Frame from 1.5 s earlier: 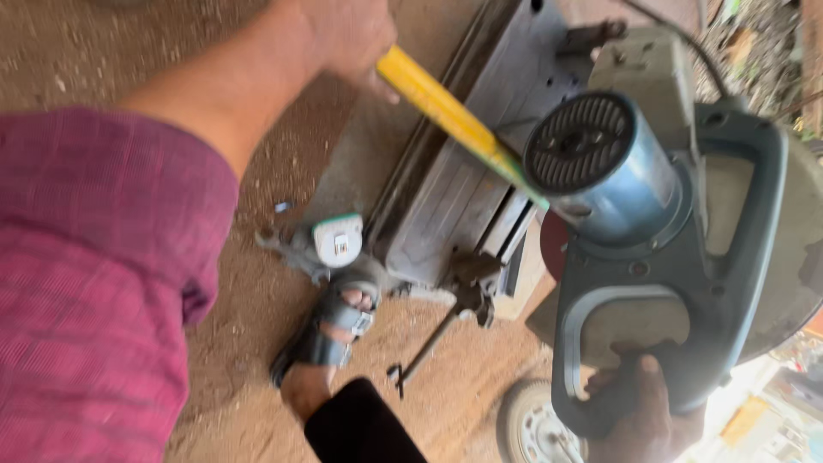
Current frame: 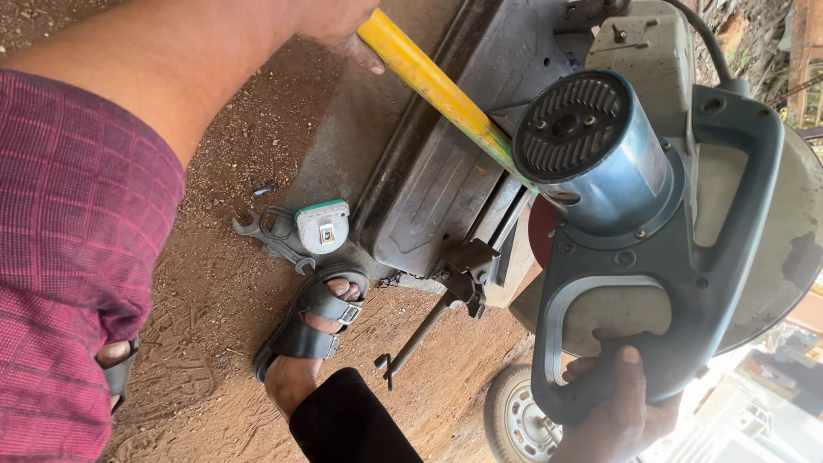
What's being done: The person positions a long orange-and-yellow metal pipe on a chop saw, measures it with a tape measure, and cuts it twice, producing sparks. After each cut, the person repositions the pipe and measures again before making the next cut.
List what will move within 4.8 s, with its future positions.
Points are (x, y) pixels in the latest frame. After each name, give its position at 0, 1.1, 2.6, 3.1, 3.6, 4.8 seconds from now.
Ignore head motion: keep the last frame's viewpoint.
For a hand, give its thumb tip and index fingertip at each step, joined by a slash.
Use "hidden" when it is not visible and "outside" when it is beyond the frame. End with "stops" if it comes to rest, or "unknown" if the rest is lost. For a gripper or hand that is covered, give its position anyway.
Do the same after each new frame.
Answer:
long orange-and-yellow metal pipe: (437, 90) outside outside outside outside outside
blue chop saw head with handle: (656, 238) (629, 218) (574, 188) (572, 188) (568, 190) (560, 192)
left hand: (376, 78)/(353, 36) (354, 57)/outside (374, 27)/outside (366, 22)/outside (364, 18)/outside (366, 16)/outside
right hand: (625, 349)/(646, 333) (582, 311)/(604, 304) (529, 270)/(541, 268) (524, 267)/(533, 267) (522, 271)/(533, 270) (509, 270)/(521, 268)

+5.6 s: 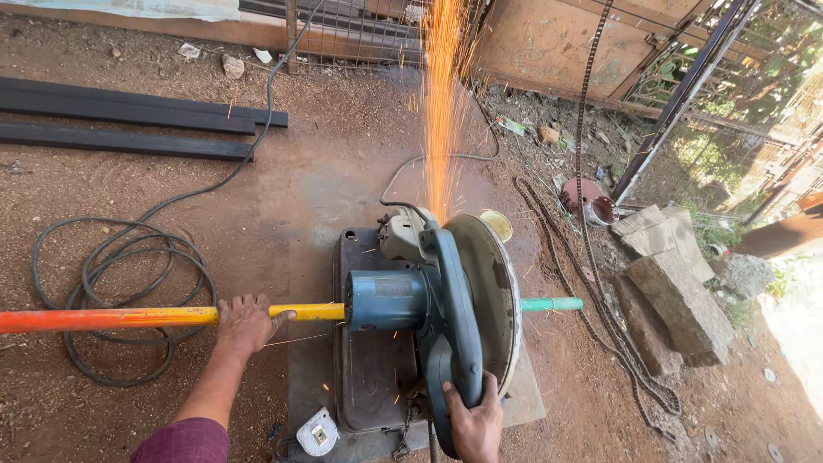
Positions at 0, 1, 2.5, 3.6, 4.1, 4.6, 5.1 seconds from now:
long orange-and-yellow metal pipe: (203, 315) (204, 315) (284, 312) (253, 327) (263, 322) (284, 322) (284, 322)
blue chop saw head with handle: (437, 309) (434, 312) (471, 239) (487, 220) (474, 235) stops
white-and-green tape measure: (318, 433) (318, 433) (318, 433) (318, 433) (318, 433) (331, 433) (260, 437)
left hand: (296, 311)/(263, 301) (294, 310)/(261, 302) (289, 316)/(260, 302) (327, 334)/(302, 320) (255, 335)/(253, 314) (310, 456)/(323, 396) (242, 413)/(260, 412)
right hand: (448, 382)/(469, 375) (444, 387)/(465, 377) (489, 244)/(502, 247) (532, 198)/(551, 209) (527, 204)/(548, 192) outside (334, 461)/(336, 447)

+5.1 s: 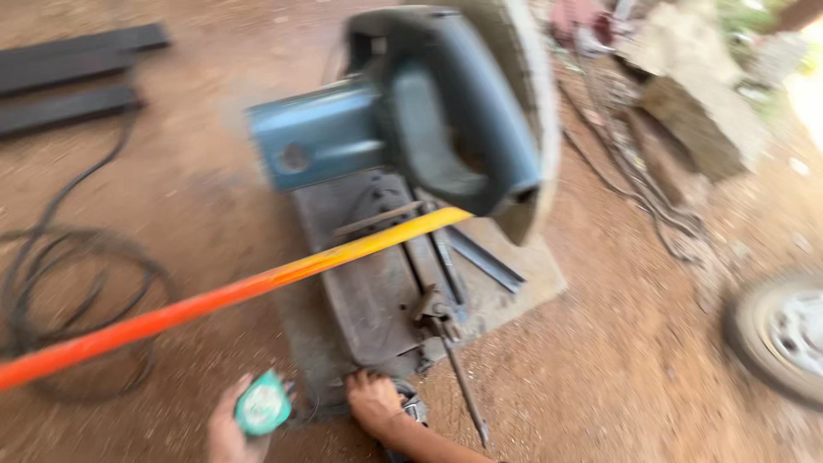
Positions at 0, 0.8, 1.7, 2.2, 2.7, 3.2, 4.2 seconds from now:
white-and-green tape measure: (262, 405) (275, 456) (293, 412) (283, 384) (334, 309) (312, 281) (214, 295)
left hand: (247, 378)/(269, 368) (268, 425)/(272, 416) (310, 403)/(304, 399) (302, 379)/(291, 373) (337, 308)/(324, 307) (319, 283)/(304, 284) (241, 317)/(231, 294)
right hand: (359, 386)/(358, 373) (340, 395)/(318, 380) (476, 330)/(474, 341) (545, 301)/(538, 302) (471, 219)/(453, 245) (445, 232)/(442, 229) (385, 258)/(389, 250)

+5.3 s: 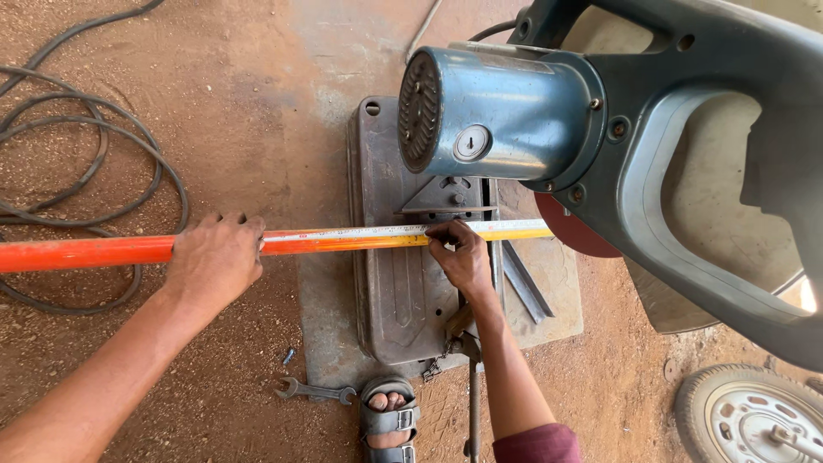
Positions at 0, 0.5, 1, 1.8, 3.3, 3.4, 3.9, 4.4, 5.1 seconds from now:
small white chalk piece: (450, 246) (449, 246) (450, 246) (450, 244) (445, 249) (444, 249) (441, 253) (442, 254) (432, 252)
left hand: (259, 271)/(249, 233) (260, 268)/(249, 234) (259, 267)/(248, 239) (258, 257)/(252, 234) (252, 262)/(249, 235) (253, 259)/(249, 231) (248, 254)/(245, 234) (247, 257)/(244, 236) (242, 261)/(238, 239)
right hand: (432, 240)/(430, 231) (431, 238)/(430, 229) (431, 239)/(428, 229) (432, 237)/(431, 227) (421, 238)/(427, 232) (421, 241)/(426, 235) (421, 243)/(423, 236) (422, 242)/(426, 235) (422, 259)/(424, 253)

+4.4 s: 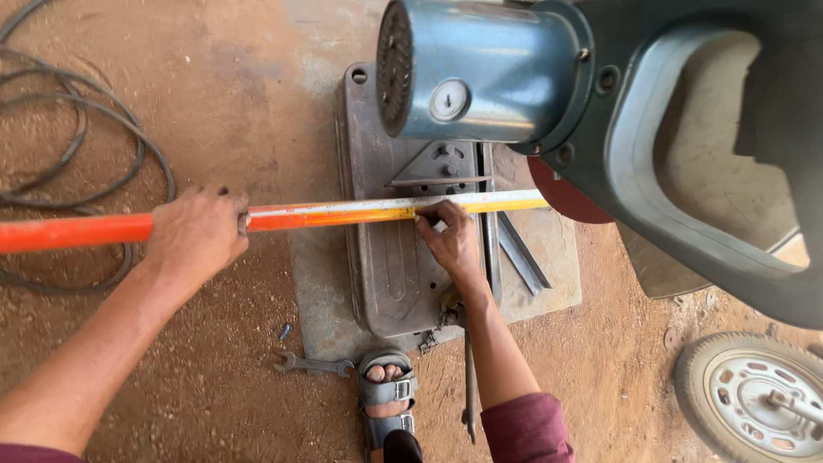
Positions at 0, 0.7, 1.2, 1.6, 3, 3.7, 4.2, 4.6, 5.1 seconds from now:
white-and-green tape measure: (242, 223) (237, 222) (233, 227) (230, 228) (229, 207) (241, 212) stops
small white chalk piece: (438, 226) (429, 225) (469, 288) (493, 325) hidden hidden hidden (439, 216) (438, 216)
left hand: (240, 234)/(236, 213) (236, 239)/(231, 216) (230, 228)/(224, 221) (225, 224)/(218, 216) (226, 209)/(226, 197) (244, 225)/(239, 196) (247, 225)/(243, 196) stops
right hand: (418, 215)/(422, 208) (418, 232)/(421, 226) (467, 296)/(470, 288) (502, 324)/(501, 322) (394, 233)/(398, 221) (418, 202)/(418, 191) stops

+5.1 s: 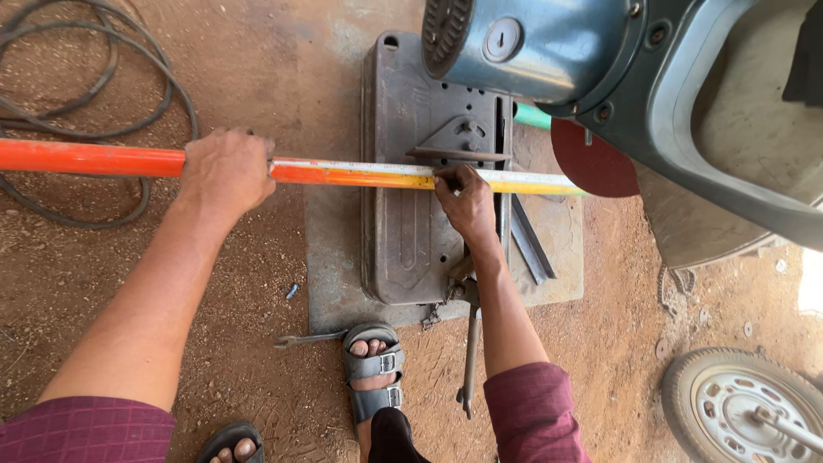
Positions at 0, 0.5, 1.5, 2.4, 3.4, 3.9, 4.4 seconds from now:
long orange-and-yellow metal pipe: (293, 171) (293, 171) (293, 171) (284, 168) (295, 153) (310, 159) (312, 160)
white-and-green tape measure: (267, 166) (262, 167) (226, 265) (283, 275) stops
left hand: (268, 184)/(264, 158) (259, 176)/(261, 158) (265, 271)/(258, 252) (107, 152)/(166, 157) (251, 164)/(199, 145) (171, 191)/(160, 156) (156, 174)/(196, 164)
right hand: (435, 171)/(437, 165) (471, 226)/(472, 222) (507, 319)/(506, 319) (514, 359)/(502, 351) outside (537, 294)/(541, 296) (435, 343)/(439, 349)

